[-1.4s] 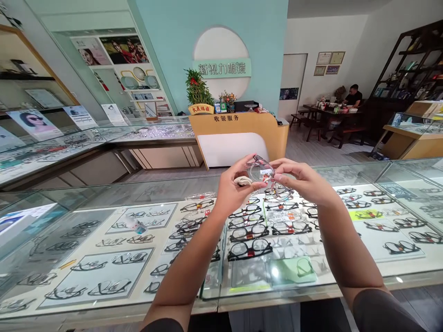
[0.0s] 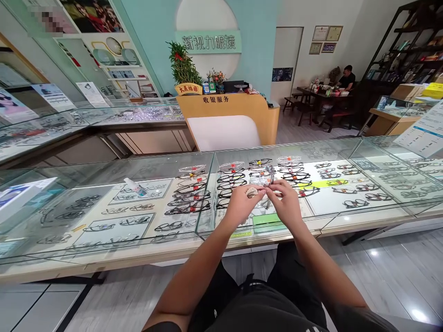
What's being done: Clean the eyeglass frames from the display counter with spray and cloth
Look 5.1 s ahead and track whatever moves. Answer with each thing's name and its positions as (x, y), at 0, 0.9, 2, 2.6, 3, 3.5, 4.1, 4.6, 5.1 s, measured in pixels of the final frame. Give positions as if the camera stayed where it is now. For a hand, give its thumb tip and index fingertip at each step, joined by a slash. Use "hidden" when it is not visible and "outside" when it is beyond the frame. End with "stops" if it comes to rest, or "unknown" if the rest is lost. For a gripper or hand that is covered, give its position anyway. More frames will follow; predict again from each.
clear-framed eyeglasses: (267, 186) (273, 199) (267, 199) stops
black-framed eyeglasses: hidden hidden (268, 187) (271, 186) (265, 168) (223, 126) (227, 128) stops
beige cleaning cloth: (252, 192) hidden hidden hidden (252, 161) (202, 134) (208, 136) (209, 136) (212, 137)
left hand: (268, 191)/(267, 190) (270, 196)/(267, 192) (267, 186)/(267, 184) (268, 188)/(267, 184) (265, 167)/(261, 168) (222, 130)/(221, 133) (227, 131)/(225, 134) stops
right hand: (266, 189)/(264, 191) (296, 194)/(299, 190) (294, 193)/(298, 194) (296, 194)/(299, 195) (296, 190)/(299, 189) (245, 144)/(239, 141) (237, 139)/(238, 136) stops

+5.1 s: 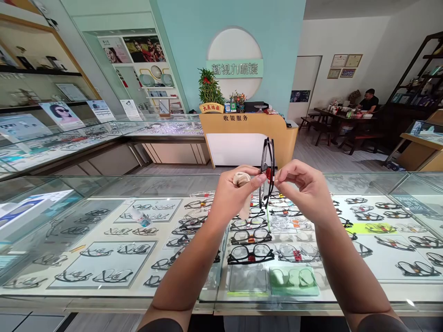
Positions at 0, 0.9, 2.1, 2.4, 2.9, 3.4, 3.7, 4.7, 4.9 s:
black-framed eyeglasses: (267, 172) (256, 170) (265, 170) (266, 170) (260, 165) (240, 157) (226, 152) (272, 182) (282, 206)
beige cleaning cloth: (242, 181) (232, 176) (244, 178) (244, 178) (237, 174) (229, 174) (227, 177) (245, 212) (215, 276)
left hand: (267, 176)/(261, 177) (254, 176)/(248, 178) (266, 177)/(260, 177) (264, 174)/(259, 177) (258, 167)/(255, 171) (239, 156)/(238, 159) (224, 150)/(224, 155) (271, 196)/(266, 182) (239, 234)/(235, 213)
right hand: (275, 184)/(280, 184) (296, 168)/(292, 168) (279, 177)/(265, 170) (277, 178)/(266, 167) (277, 176)/(269, 166) (277, 172)/(276, 171) (276, 173)/(277, 173) (269, 197)/(261, 180) (277, 221)/(268, 201)

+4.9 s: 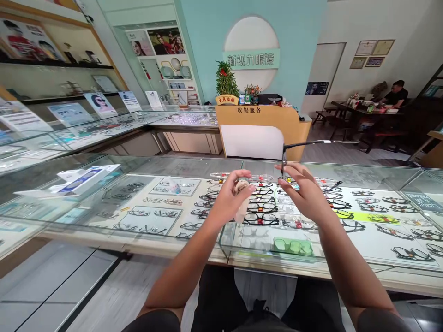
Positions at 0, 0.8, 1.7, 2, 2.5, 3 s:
black-framed eyeglasses: (285, 172) (308, 204) (318, 200) (310, 184) (279, 166) (279, 174)
beige cleaning cloth: (242, 195) (169, 219) (175, 212) stops
small spray bottle: (174, 186) (174, 186) (170, 182) (198, 162) (253, 167) (253, 173)
left hand: (254, 185)/(251, 175) (171, 202)/(167, 201) (181, 179)/(175, 179) (207, 163)/(205, 161) (256, 158)/(257, 171) (246, 157)/(254, 180)
right hand: (281, 180)/(275, 169) (304, 226)/(297, 210) (316, 215)/(310, 214) (308, 194)/(300, 195) (278, 168)/(272, 173) (279, 175)/(271, 180)

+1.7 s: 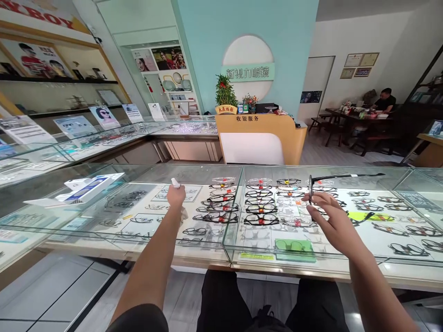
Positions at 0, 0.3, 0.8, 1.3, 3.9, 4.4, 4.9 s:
black-framed eyeglasses: (311, 194) (304, 181) (276, 166) (276, 174) stops
small spray bottle: (176, 185) (202, 165) (253, 168) (253, 173) (189, 181) stops
left hand: (186, 182)/(180, 183) (211, 167)/(209, 165) (255, 160)/(257, 171) (246, 160)/(254, 181) (195, 186)/(191, 184) (191, 186)/(182, 184) (185, 216)/(183, 211)
right hand: (309, 207)/(306, 208) (302, 189)/(296, 191) (275, 169)/(270, 173) (276, 175)/(270, 180) (283, 170)/(276, 176) stops

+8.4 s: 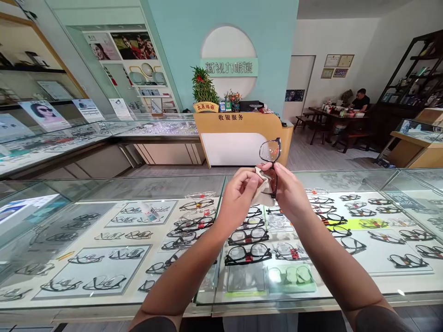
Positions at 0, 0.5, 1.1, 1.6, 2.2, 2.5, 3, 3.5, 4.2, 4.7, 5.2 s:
black-framed eyeglasses: (271, 164) (268, 166) (270, 165) (268, 166) (264, 168) (268, 167) (267, 168) (267, 169) (259, 177) (257, 179) (256, 182)
beige cleaning cloth: (261, 184) (262, 199) (261, 187) (264, 194) (257, 195) (263, 194) (259, 188) (257, 192) (241, 178) (248, 177) (243, 179)
left hand: (261, 175)/(263, 186) (276, 187)/(271, 191) (274, 185)/(267, 177) (270, 182)/(266, 193) (262, 176)/(260, 191) (262, 178)/(258, 194) (274, 191)/(268, 174) (256, 172)/(264, 178) (236, 159)/(242, 165) (250, 173)/(252, 174) (256, 175)/(250, 178)
right hand: (274, 162)/(265, 170) (272, 165)/(264, 174) (274, 164)/(264, 172) (272, 167)/(262, 174) (266, 172)/(251, 174) (271, 168)/(259, 173) (269, 169)/(256, 171) (267, 171)/(251, 170) (263, 173)/(252, 185) (262, 175)/(252, 188) (255, 183)/(250, 201)

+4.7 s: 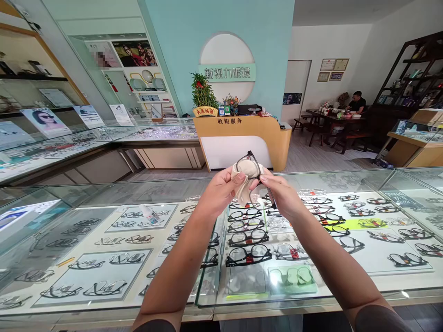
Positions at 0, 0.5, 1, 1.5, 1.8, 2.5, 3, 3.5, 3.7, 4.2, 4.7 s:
black-framed eyeglasses: (255, 180) (254, 182) (252, 184) (251, 184) (254, 182) (246, 186) (254, 185) stops
left hand: (248, 174)/(251, 175) (254, 176)/(249, 179) (241, 165)/(246, 177) (252, 174)/(246, 172) (252, 174)/(252, 171) (241, 167)/(238, 179) (250, 183)/(253, 175) (250, 172)/(245, 177) (238, 166)/(246, 175) (258, 183)/(250, 176) (246, 178)/(251, 176)
right hand: (260, 176)/(250, 189) (253, 184)/(249, 201) (250, 186)/(247, 204) (250, 188)/(248, 205) (256, 180)/(253, 197) (244, 192)/(242, 210) (258, 183)/(257, 202) (248, 190)/(247, 208) (249, 188)/(248, 206) (255, 185)/(255, 202) (256, 184)/(258, 203)

